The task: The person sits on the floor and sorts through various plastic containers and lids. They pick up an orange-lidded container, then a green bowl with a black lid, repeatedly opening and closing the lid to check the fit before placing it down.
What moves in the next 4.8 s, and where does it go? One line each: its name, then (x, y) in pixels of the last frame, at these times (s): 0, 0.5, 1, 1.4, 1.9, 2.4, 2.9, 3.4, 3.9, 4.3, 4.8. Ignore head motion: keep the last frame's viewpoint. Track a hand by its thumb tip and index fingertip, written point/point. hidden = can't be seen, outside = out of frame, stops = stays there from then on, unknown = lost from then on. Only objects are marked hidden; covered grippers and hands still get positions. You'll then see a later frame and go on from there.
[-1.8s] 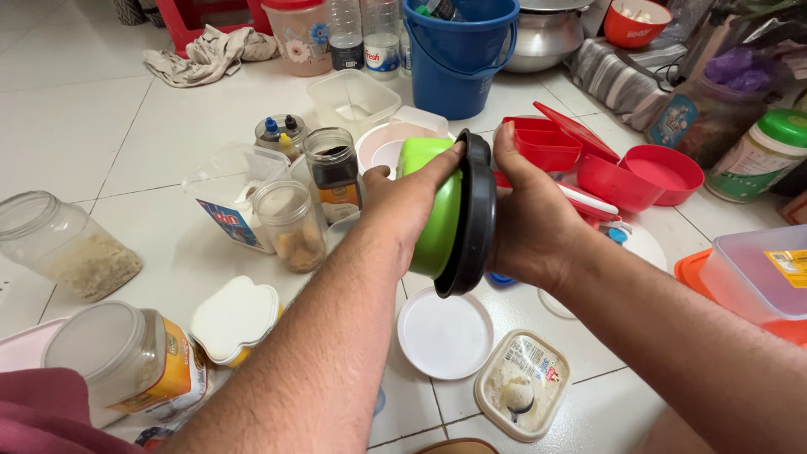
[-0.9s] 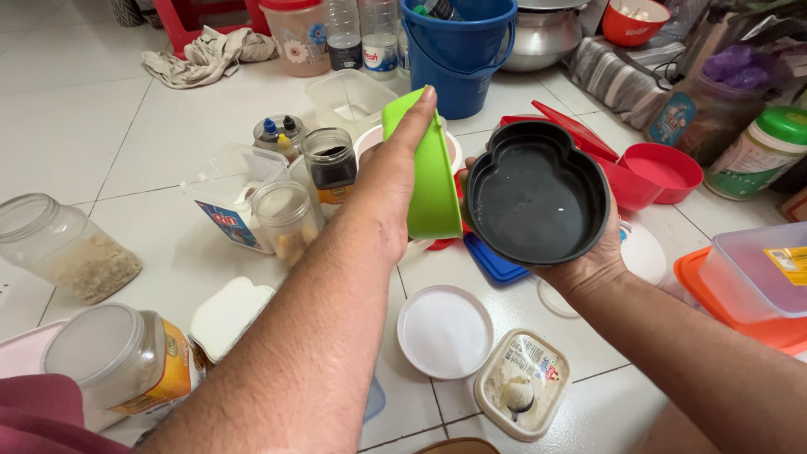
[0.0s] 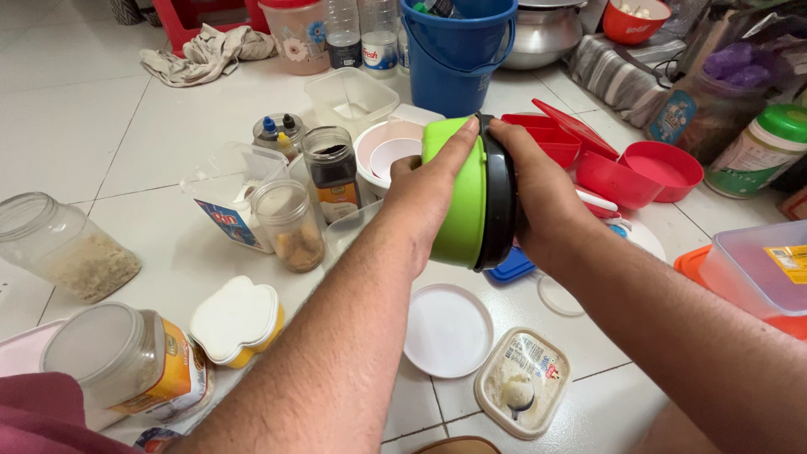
green plastic bowl: (459, 197) (472, 196) (468, 193) (471, 214) (471, 219) (472, 221) (469, 194) (481, 183) (484, 180) (491, 175) (496, 175)
black plastic lid: (498, 195) (511, 190) (508, 188) (515, 212) (509, 216) (506, 216) (511, 186) (527, 179) (532, 176) stops
left hand: (473, 124)/(423, 165) (496, 131)/(424, 153) (487, 121)/(419, 148) (481, 135)/(411, 182) (469, 143)/(421, 192) (462, 147)/(467, 180) (447, 121)/(491, 156) (472, 104)/(492, 144) (494, 111)/(438, 142) (498, 105)/(453, 142) (496, 104)/(445, 140)
right hand: (495, 122)/(477, 140) (510, 115)/(482, 135) (508, 109)/(481, 129) (504, 137)/(481, 155) (498, 145)/(479, 163) (494, 143)/(484, 161) (516, 108)/(512, 125) (520, 102)/(503, 120) (527, 102)/(503, 118) (535, 95)/(507, 111) (530, 94)/(500, 113)

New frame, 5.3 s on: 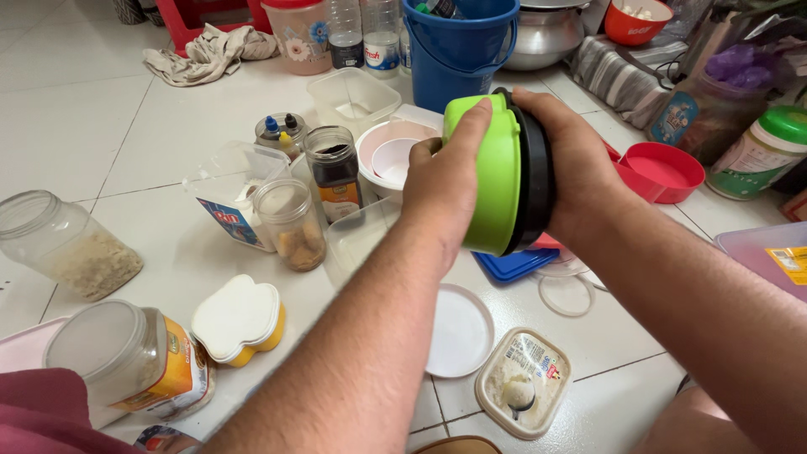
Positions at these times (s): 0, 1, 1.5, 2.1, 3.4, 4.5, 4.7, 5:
green plastic bowl: (492, 174) (489, 168) (457, 157) (470, 167) (481, 220) (488, 232) (486, 233) (469, 237)
black plastic lid: (533, 174) (530, 180) (544, 169) (539, 169) (521, 191) (500, 163) (498, 163) (490, 167)
left hand: (485, 105)/(449, 144) (478, 103)/(442, 136) (422, 79)/(464, 122) (457, 95)/(456, 136) (515, 143)/(470, 169) (445, 127)/(464, 159) (444, 129)/(463, 158) (437, 118)/(453, 155)
right hand: (518, 90)/(488, 114) (511, 86)/(486, 107) (570, 101)/(538, 108) (554, 92)/(523, 108) (535, 111)/(520, 133) (504, 110)/(485, 137) stops

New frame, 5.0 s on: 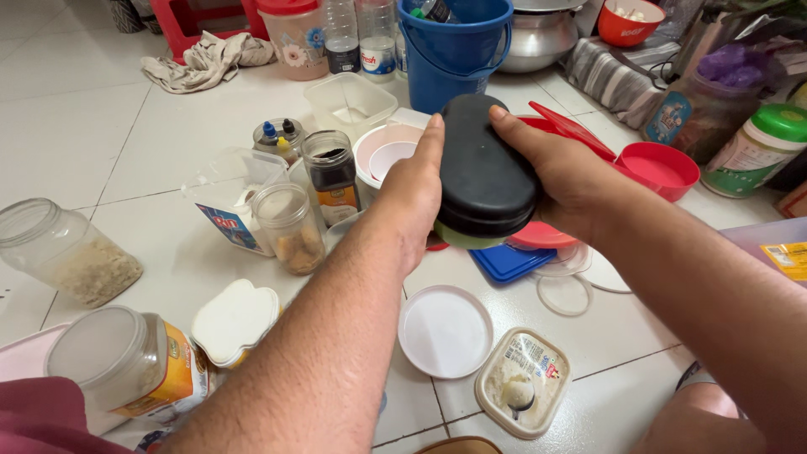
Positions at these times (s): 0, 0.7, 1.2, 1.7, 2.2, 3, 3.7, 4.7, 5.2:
green plastic bowl: (467, 237) (435, 115) (429, 191) (423, 260) (432, 255) hidden hidden (407, 192) (460, 194)
black plastic lid: (485, 168) (481, 170) (475, 198) (474, 216) (473, 207) (425, 167) (411, 184) (456, 181) (503, 181)
left hand: (433, 120)/(449, 157) (460, 119)/(432, 166) (461, 137)/(451, 181) (475, 160)/(453, 186) (449, 132)/(436, 172) (364, 74)/(355, 139) (331, 89)/(345, 160) (472, 140)/(399, 133) (467, 100)/(447, 141)
right hand: (500, 111)/(476, 139) (506, 107)/(484, 124) (488, 125)/(465, 147) (490, 159)/(488, 156) (480, 150)/(463, 167) (450, 121)/(447, 123) (435, 137)/(437, 143) (495, 124)/(456, 159) (503, 128)/(464, 151)

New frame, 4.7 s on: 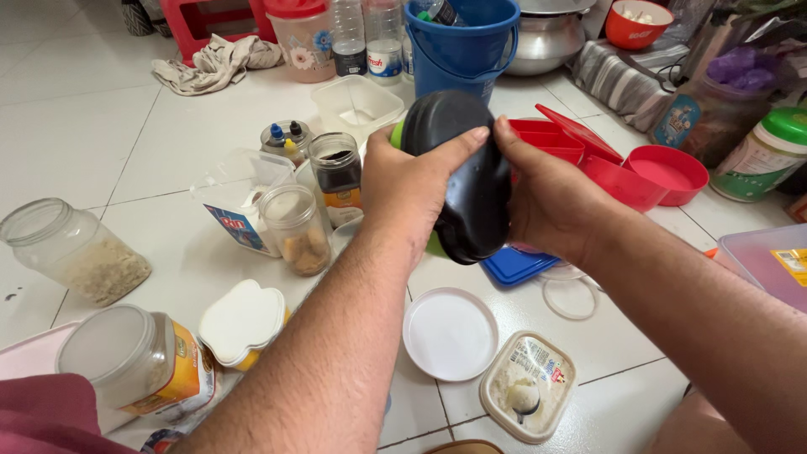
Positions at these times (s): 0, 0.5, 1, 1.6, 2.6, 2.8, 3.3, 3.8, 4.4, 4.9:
green plastic bowl: (416, 189) (468, 192) (462, 190) (458, 182) (463, 192) (473, 190) (468, 187) (455, 222) (457, 252) (452, 243)
black plastic lid: (464, 179) (511, 180) (504, 190) (501, 185) (506, 196) (514, 196) (502, 194) (482, 203) (475, 195) (481, 193)
left hand: (481, 137)/(408, 131) (477, 98)/(455, 139) (458, 103)/(412, 146) (444, 92)/(402, 139) (435, 104)/(417, 151) (435, 95)/(441, 146) (429, 91)/(414, 143) (386, 148)/(398, 177) (386, 129)/(410, 167) (430, 92)/(458, 134)
right hand: (504, 122)/(465, 158) (511, 127)/(472, 150) (488, 99)/(448, 119) (487, 90)/(438, 126) (497, 99)/(439, 135) (503, 101)/(443, 136) (504, 95)/(441, 139) (486, 138)/(468, 162) (476, 118)/(461, 140) (479, 120)/(482, 137)

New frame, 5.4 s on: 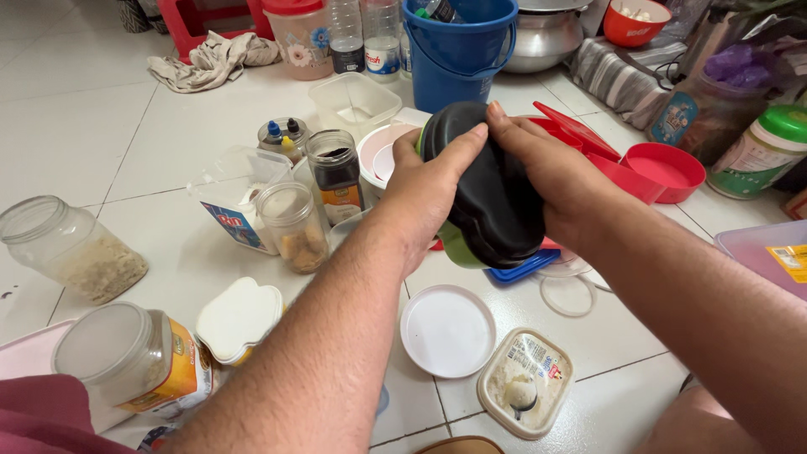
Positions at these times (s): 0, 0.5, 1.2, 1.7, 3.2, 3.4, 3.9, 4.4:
black plastic lid: (489, 189) (490, 187) (495, 188) (489, 185) (493, 222) (490, 219) stops
left hand: (482, 131)/(424, 135) (481, 125)/(434, 137) (475, 119)/(434, 184) (475, 115)/(443, 170) (484, 178)/(462, 178) (486, 171)/(462, 172) (488, 165)/(460, 175) (489, 162)/(458, 167)
right hand: (498, 107)/(472, 129) (496, 103)/(482, 124) (498, 115)/(484, 137) (503, 114)/(498, 134) (497, 165)/(477, 167) (497, 163)/(482, 154) (494, 159)/(483, 158) (493, 155)/(481, 158)

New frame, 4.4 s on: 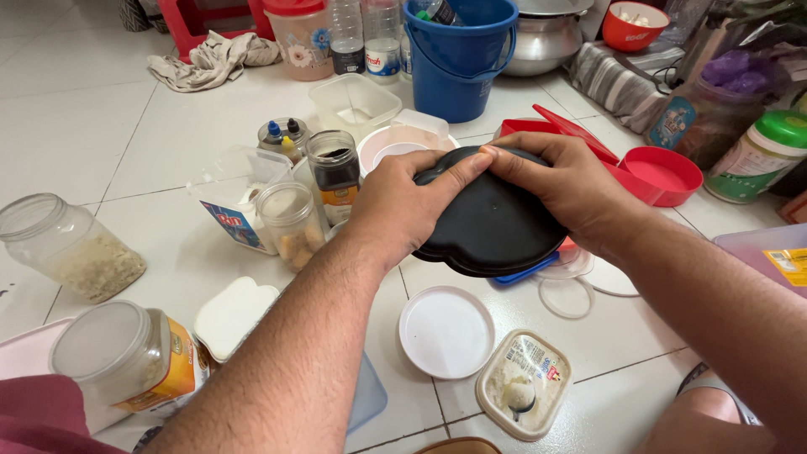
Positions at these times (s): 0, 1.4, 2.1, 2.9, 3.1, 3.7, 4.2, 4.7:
green plastic bowl: hidden (408, 151) (454, 211) (445, 156) (445, 151) (434, 266) (446, 276) (455, 258)
black plastic lid: (489, 212) (492, 196) (484, 175) (493, 214) (491, 215) (489, 216) (497, 213) (505, 201)
left hand: (490, 159)/(458, 165) (486, 141)/(429, 151) (402, 103)/(432, 147) (504, 151)/(470, 123) (498, 134)/(473, 124) (482, 128)/(458, 141) (521, 155)/(476, 128) (521, 170)/(479, 195)
right hand: (494, 153)/(481, 156) (509, 137)/(501, 148) (510, 137)/(479, 165) (510, 125)/(476, 127) (499, 129)/(477, 135) (490, 123)/(483, 142) (502, 109)/(475, 138) (527, 104)/(500, 132)

